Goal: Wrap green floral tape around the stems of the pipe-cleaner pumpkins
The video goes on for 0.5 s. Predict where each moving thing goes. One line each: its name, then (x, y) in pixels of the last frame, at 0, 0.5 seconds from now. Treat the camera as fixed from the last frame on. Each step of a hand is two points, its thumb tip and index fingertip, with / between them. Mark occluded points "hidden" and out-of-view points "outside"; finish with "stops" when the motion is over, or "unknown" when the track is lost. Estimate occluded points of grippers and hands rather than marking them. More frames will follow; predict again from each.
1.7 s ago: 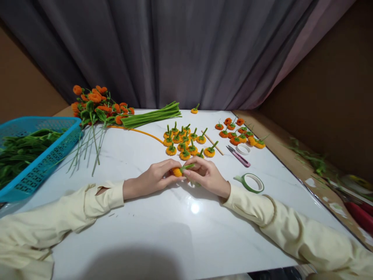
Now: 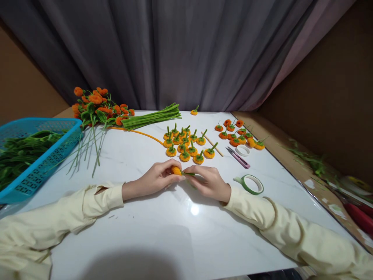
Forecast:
right hand: (188, 176)/(184, 176) (189, 186)/(179, 182)

